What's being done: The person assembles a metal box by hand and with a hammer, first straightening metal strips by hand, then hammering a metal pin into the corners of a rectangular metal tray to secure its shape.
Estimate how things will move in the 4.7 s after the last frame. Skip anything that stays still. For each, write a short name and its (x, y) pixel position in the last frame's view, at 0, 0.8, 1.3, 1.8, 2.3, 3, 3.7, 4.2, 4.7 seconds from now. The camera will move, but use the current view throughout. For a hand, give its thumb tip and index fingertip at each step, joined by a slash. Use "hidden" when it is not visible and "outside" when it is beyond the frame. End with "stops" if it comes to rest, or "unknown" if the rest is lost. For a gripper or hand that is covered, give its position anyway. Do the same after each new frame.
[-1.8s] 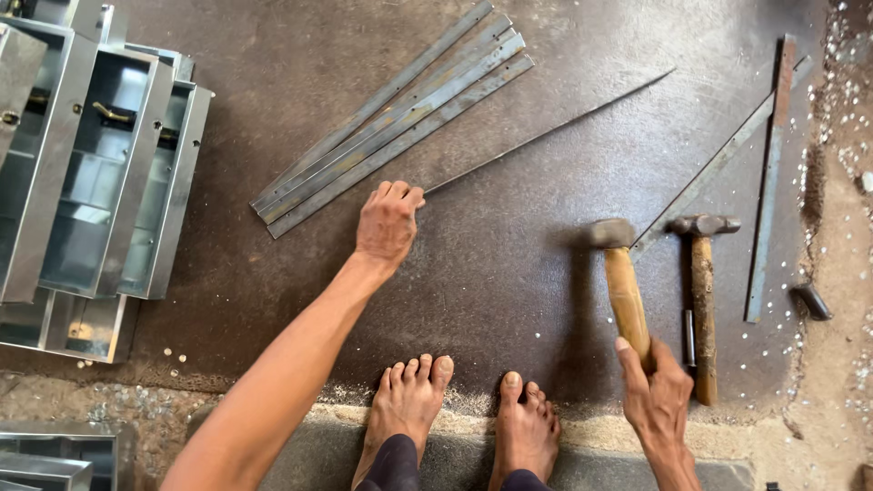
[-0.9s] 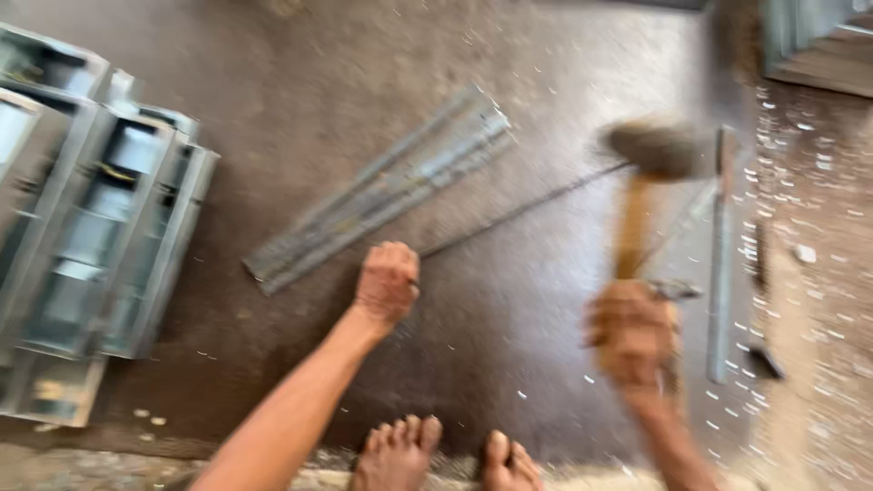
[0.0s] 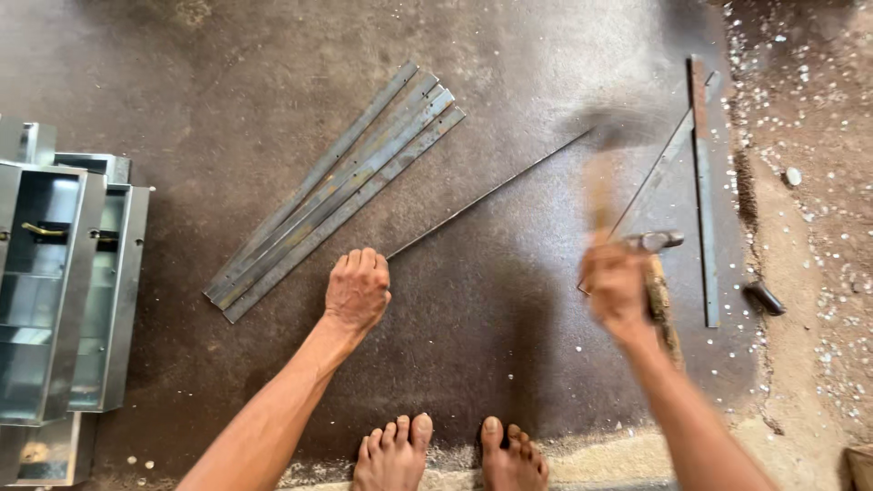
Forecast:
heavy hammer with thick light wooden handle: (603, 198) (621, 238) (599, 338) (599, 338) (599, 338) (584, 307) (572, 234) (540, 237) (545, 274)
flat gray metal strip: (488, 195) (475, 178) (647, 207) (718, 200) stops
flat gray metal strip: (341, 198) (341, 198) (341, 198) (404, 189) (539, 170) (433, 240) (420, 254) stops
left hand: (373, 278)/(372, 267) (367, 280)/(367, 268) (425, 248)/(433, 248) (351, 269)/(348, 263) (527, 192)/(563, 220) (376, 264)/(370, 242) (436, 198)/(418, 163) (433, 195)/(419, 159) (424, 233)/(416, 216)
right hand: (593, 207)/(583, 249) (610, 272)/(601, 311) (604, 264)/(609, 257) (539, 301)/(539, 287) (552, 170)/(532, 166) (587, 344)/(609, 330) (562, 281)/(553, 297) (551, 266)/(554, 296) (549, 316)/(545, 343)

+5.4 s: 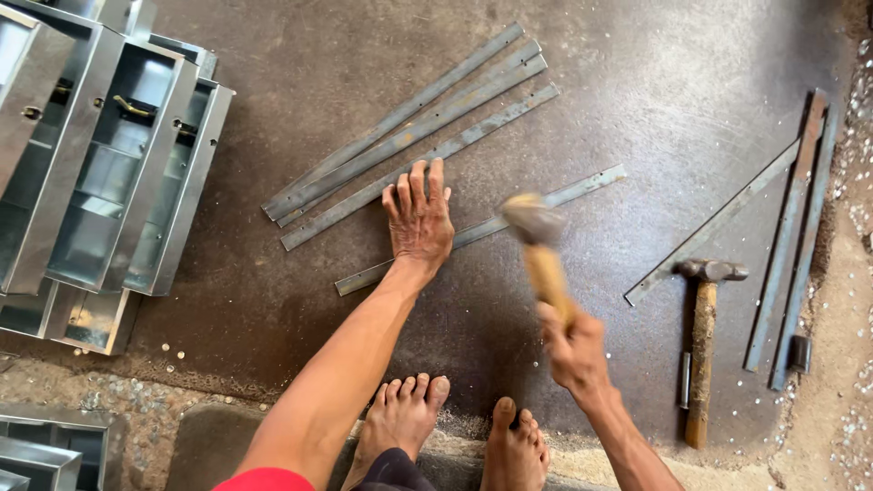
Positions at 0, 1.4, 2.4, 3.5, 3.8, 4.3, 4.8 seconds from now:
heavy hammer with thick light wooden handle: (546, 273) (618, 344) (691, 392) stops
flat gray metal strip: (480, 232) (499, 244) (758, 238) (825, 233) stops
flat gray metal strip: (416, 166) (416, 166) (416, 166) (652, 205) (679, 231) (723, 202) (540, 257)
left hand: (449, 193)/(440, 159) (409, 324)/(407, 313) (469, 211)/(451, 184) (644, 246)/(659, 246) (628, 280)/(640, 282) (721, 265)/(750, 278) (441, 322)/(456, 302)
right hand: (543, 302)/(548, 326) (594, 359)/(618, 349) (753, 293)/(745, 288) (661, 188)/(628, 186) (684, 225)/(662, 218) (711, 187)/(684, 168) (588, 333)/(651, 299)

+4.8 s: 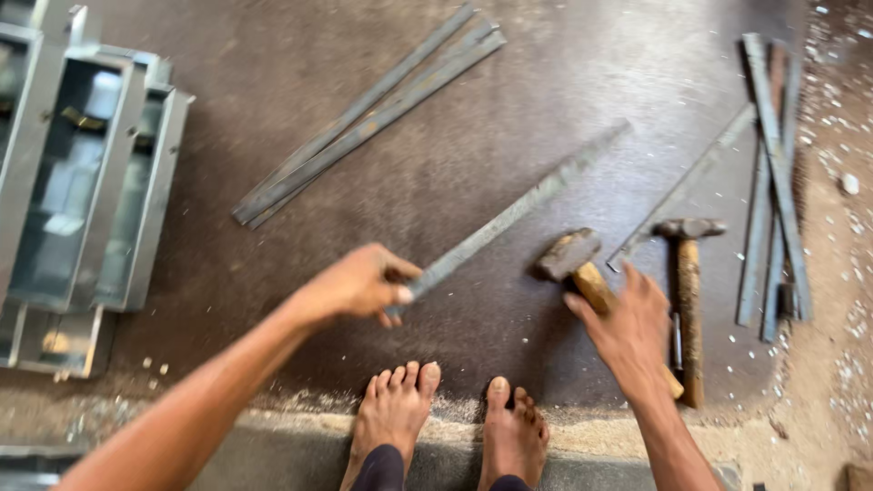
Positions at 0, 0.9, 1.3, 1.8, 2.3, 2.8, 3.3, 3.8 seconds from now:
heavy hammer with thick light wooden handle: (597, 295) (534, 226) (526, 225) (578, 206) (634, 191) (630, 255) (641, 297) (641, 297)
flat gray metal strip: (507, 221) (490, 190) (483, 183) (496, 178) (499, 172) (511, 167) (611, 218) (840, 261)
flat gray metal strip: (371, 127) (371, 127) (371, 127) (371, 127) (371, 127) (371, 127) (371, 127) (430, 155)
left hand: (414, 295)/(430, 275) (423, 162)/(407, 125) (421, 162)/(404, 127) (488, 142)/(473, 104) (487, 144)/(476, 105) (468, 205)/(465, 174) (438, 181)/(437, 154) (411, 205)/(397, 192)
right hand: (566, 299)/(625, 262) (516, 252)/(517, 268) (513, 249)/(521, 268) (567, 228)/(566, 252) (618, 215)/(609, 249) (608, 279)/(622, 301) (557, 246)/(564, 235) (560, 255)/(561, 247)

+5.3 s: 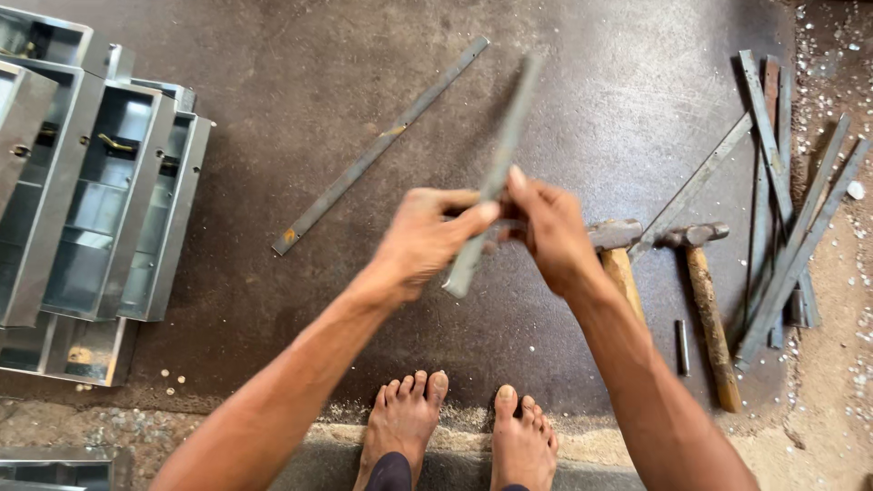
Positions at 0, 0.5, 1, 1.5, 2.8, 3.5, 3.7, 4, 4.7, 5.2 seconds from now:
heavy hammer with thick light wooden handle: (623, 289) (623, 289) (623, 289) hidden (637, 278) outside outside outside stops
ball-peen hammer with worn handle: (709, 311) (709, 311) (709, 311) (709, 311) (709, 311) (709, 311) (709, 311) (745, 311) (683, 428) (683, 428)
flat gray metal strip: (495, 175) (592, 132) (723, 201) (719, 220) hidden hidden hidden hidden hidden hidden
gray metal strip with orange spots: (381, 146) (381, 146) (390, 153) (524, 145) (780, 212) stops
short dark metal cylinder: (795, 310) (795, 310) (795, 310) (795, 310) hidden hidden hidden hidden hidden (772, 311)
left hand: (484, 210)/(493, 208) (599, 143)/(617, 171) (331, 229)/(312, 204) (492, 160)/(534, 171) (532, 266)/(541, 275) (584, 239)/(587, 244) (617, 261)/(610, 267) (643, 274)/(621, 273) (678, 267)/(679, 246) outside
right hand: (518, 182)/(500, 192) (612, 134)/(582, 135) (676, 248)/(679, 235) (548, 138)/(523, 159) (621, 313)/(652, 310) (513, 400)/(528, 394) (630, 475)/(642, 467) (707, 377)/(737, 374) (749, 378)/(767, 375) (761, 330)/(770, 311)

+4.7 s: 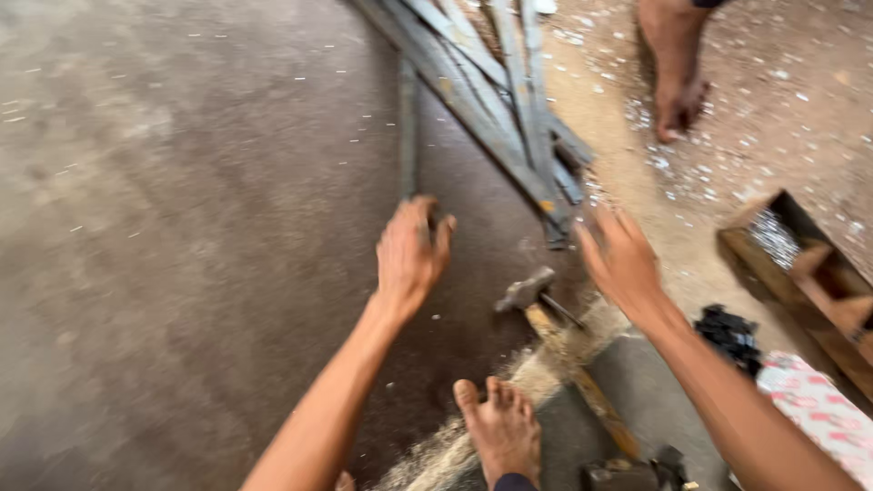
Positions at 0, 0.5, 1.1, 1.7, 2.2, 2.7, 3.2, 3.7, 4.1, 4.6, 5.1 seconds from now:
ball-peen hammer with worn handle: (569, 361) (569, 361) (569, 361) (569, 361) (569, 361) (569, 361) (569, 361) hidden hidden hidden (521, 275)
gray metal strip with orange spots: (461, 106) (461, 106) (461, 106) (441, 86) (447, 88) (443, 88) (360, 170) (310, 336) (89, 454) (45, 461) (45, 461)
flat gray metal strip: (408, 130) (408, 130) (408, 130) (410, 144) (445, 141) (456, 140) hidden hidden hidden hidden hidden
short dark metal cylinder: hidden (556, 163) (656, 262) (663, 130) stops
left hand: (446, 220)/(431, 201) (686, 393)/(748, 350) (516, 295)/(520, 256) (432, 226)/(405, 206) (481, 185)/(455, 185) (489, 156)/(491, 169) (406, 233)/(381, 232) outside outside outside (260, 472)/(257, 457)
right hand: (585, 236)/(596, 218) (568, 179)/(560, 160) (654, 265)/(650, 249) (519, 183)/(545, 149) (511, 184)/(544, 143) (496, 185)/(520, 166) (441, 195)/(443, 199) (256, 335)/(252, 331) outside (148, 408)/(161, 377) (492, 309)/(491, 297)

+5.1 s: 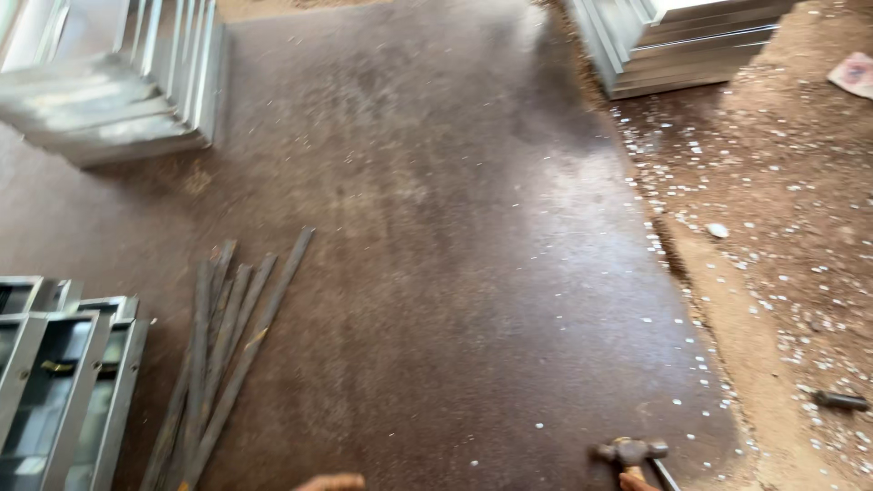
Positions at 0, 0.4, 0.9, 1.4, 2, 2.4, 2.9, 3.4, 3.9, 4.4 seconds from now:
ball-peen hammer with worn handle: (632, 461) (617, 465) (614, 468) (611, 464) (612, 455) (630, 479) outside stops
left hand: (361, 446)/(359, 437) (379, 443)/(372, 417) (322, 291)/(328, 273) (326, 278)/(327, 265) (295, 336)/(294, 306) (395, 477)/(392, 459) outside (468, 489)/(479, 484) outside outside
right hand: (587, 473)/(592, 461) (604, 475)/(604, 471) (600, 474)/(601, 472) outside/(598, 472) (607, 482)/(607, 472) (629, 488)/(631, 478) outside outside outside outside

